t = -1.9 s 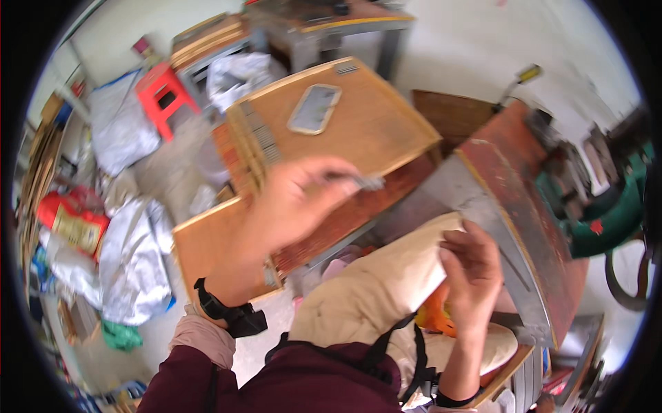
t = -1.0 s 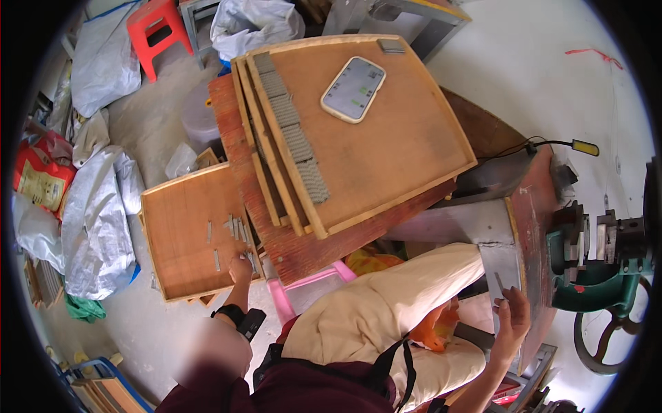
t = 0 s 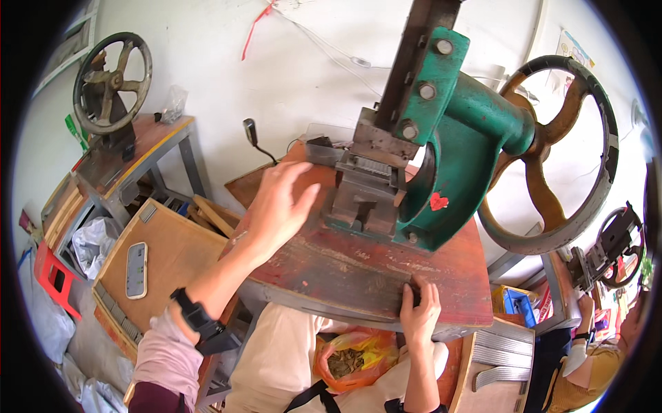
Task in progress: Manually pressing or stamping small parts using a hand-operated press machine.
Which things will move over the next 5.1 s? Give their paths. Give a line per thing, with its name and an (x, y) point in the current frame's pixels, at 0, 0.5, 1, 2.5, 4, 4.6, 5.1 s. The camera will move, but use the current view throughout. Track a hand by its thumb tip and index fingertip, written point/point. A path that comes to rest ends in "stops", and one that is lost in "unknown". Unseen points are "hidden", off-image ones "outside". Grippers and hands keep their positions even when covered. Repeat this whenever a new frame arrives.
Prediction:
press handwheel: (540, 147) (540, 147) (540, 147) (553, 154) hidden (538, 148) (538, 148)
bunch of small grey metal strips: (370, 167) (370, 167) (370, 167) (370, 167) (353, 297) hidden hidden
left hand: (313, 188)/(305, 164) (357, 178)/(348, 160) (357, 180)/(347, 165) (367, 177)/(332, 154) (352, 282)/(358, 287) (343, 365)/(339, 353) (152, 232)/(149, 231)
right hand: (410, 287)/(416, 277) (403, 290)/(409, 282) (403, 293)/(405, 287) (612, 155)/(613, 169) unknown

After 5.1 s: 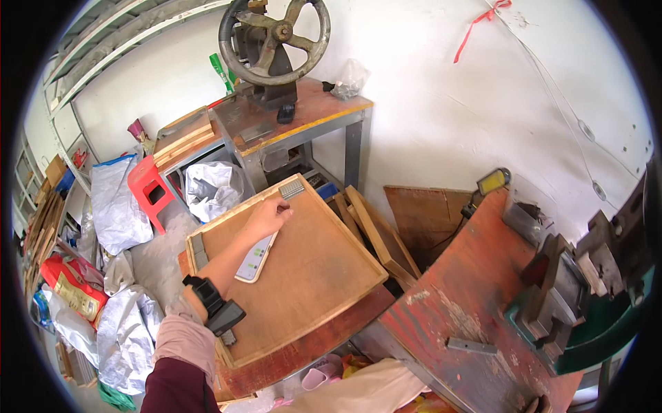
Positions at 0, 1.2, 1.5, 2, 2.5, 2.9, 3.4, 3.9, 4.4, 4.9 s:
stack of small ridged metal strips: (292, 189) (296, 191) (301, 201) (288, 203) (399, 290) (492, 384) stops
left hand: (294, 215)/(289, 210) (297, 203)/(292, 189) (300, 213)/(297, 199) (294, 204)/(295, 201) (384, 316)/(414, 278) (477, 392)/(503, 374) (478, 399)/(514, 368) (479, 400)/(515, 368) (475, 400)/(513, 361) (473, 395)/(515, 361)
right hand: (540, 399)/(546, 398) (541, 406)/(544, 411) (540, 407)/(542, 410) (529, 407)/(534, 403) (533, 407)/(536, 405) outside/(528, 387) (529, 390)/(533, 374) (530, 391)/(533, 372) (489, 405)/(518, 374) (489, 403)/(521, 374)

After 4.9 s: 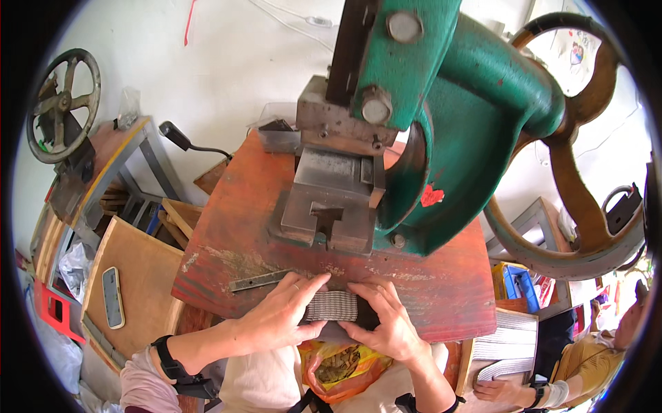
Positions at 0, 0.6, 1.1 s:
stack of small ridged metal strips: (332, 307) (338, 173) (341, 168)
left hand: (319, 325)/(328, 273) (324, 184)/(289, 102) (266, 274)/(254, 258)
right hand: (345, 324)/(352, 281) (347, 192)/(399, 155) (354, 178)/(388, 145)

